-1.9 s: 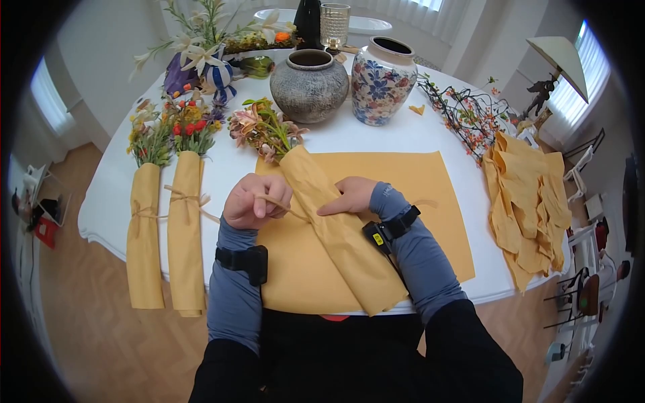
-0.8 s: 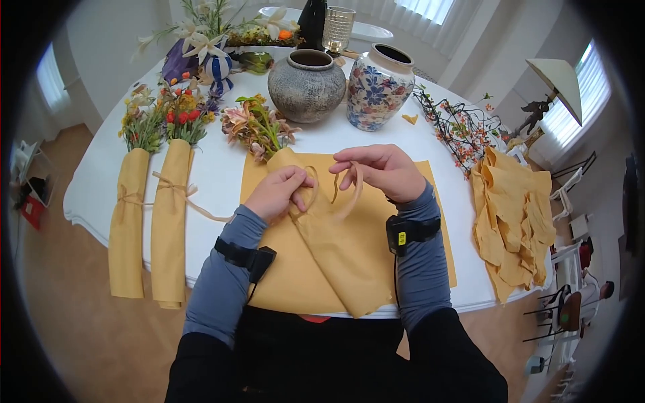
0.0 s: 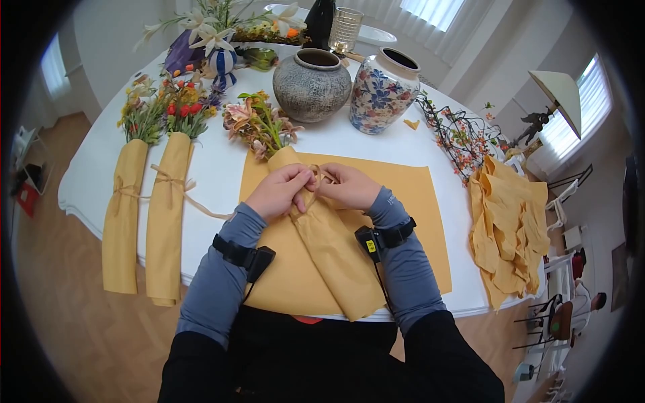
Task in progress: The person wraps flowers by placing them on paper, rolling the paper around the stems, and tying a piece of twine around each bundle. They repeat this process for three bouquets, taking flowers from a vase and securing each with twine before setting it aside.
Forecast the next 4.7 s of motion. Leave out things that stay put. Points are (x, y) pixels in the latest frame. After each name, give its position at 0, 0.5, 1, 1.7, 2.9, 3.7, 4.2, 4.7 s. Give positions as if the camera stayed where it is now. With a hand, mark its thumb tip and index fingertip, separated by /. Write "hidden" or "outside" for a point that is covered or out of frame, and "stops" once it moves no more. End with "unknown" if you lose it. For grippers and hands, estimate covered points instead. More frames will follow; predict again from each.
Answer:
tan twine: (315, 187) (312, 200) (312, 195) (312, 197) (320, 178) (324, 196) (326, 197) (320, 191)
left hand: (307, 172)/(313, 183) (306, 171)/(313, 174) (308, 178)/(311, 189) (315, 185)/(316, 196) (311, 182)/(310, 188) (304, 196)/(274, 202) (309, 184)/(287, 200) (313, 186)/(294, 203)
right hand: (316, 185)/(317, 188) (314, 189)/(322, 200) (318, 173)/(321, 193) (323, 174)/(314, 184) (338, 161)/(329, 165) (373, 168)/(368, 163) (383, 169)/(379, 165) (356, 155)/(362, 143)

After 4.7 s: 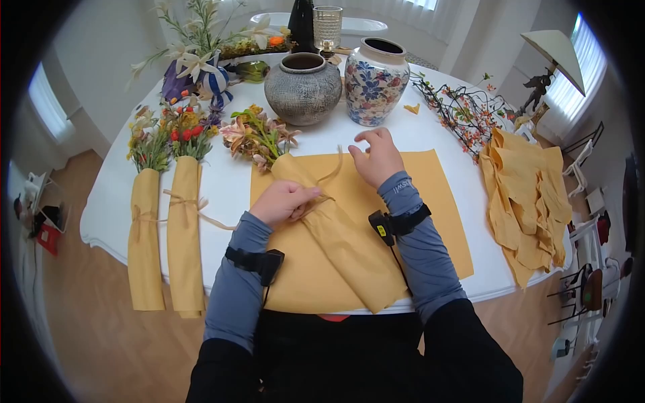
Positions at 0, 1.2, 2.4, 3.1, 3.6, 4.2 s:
tan twine: (322, 190) (306, 175) (300, 198) (307, 195) (305, 194) (310, 202)
left hand: (315, 187)/(299, 207) (306, 168)/(303, 197) (288, 162)/(276, 140) (305, 187)/(301, 176) (277, 164)/(280, 154) (311, 195)/(312, 186)
right hand: (354, 150)/(358, 137) (314, 165)/(310, 169) (305, 197)/(307, 209) (312, 182)/(313, 195) (313, 183)/(313, 193) (318, 199)/(317, 196)

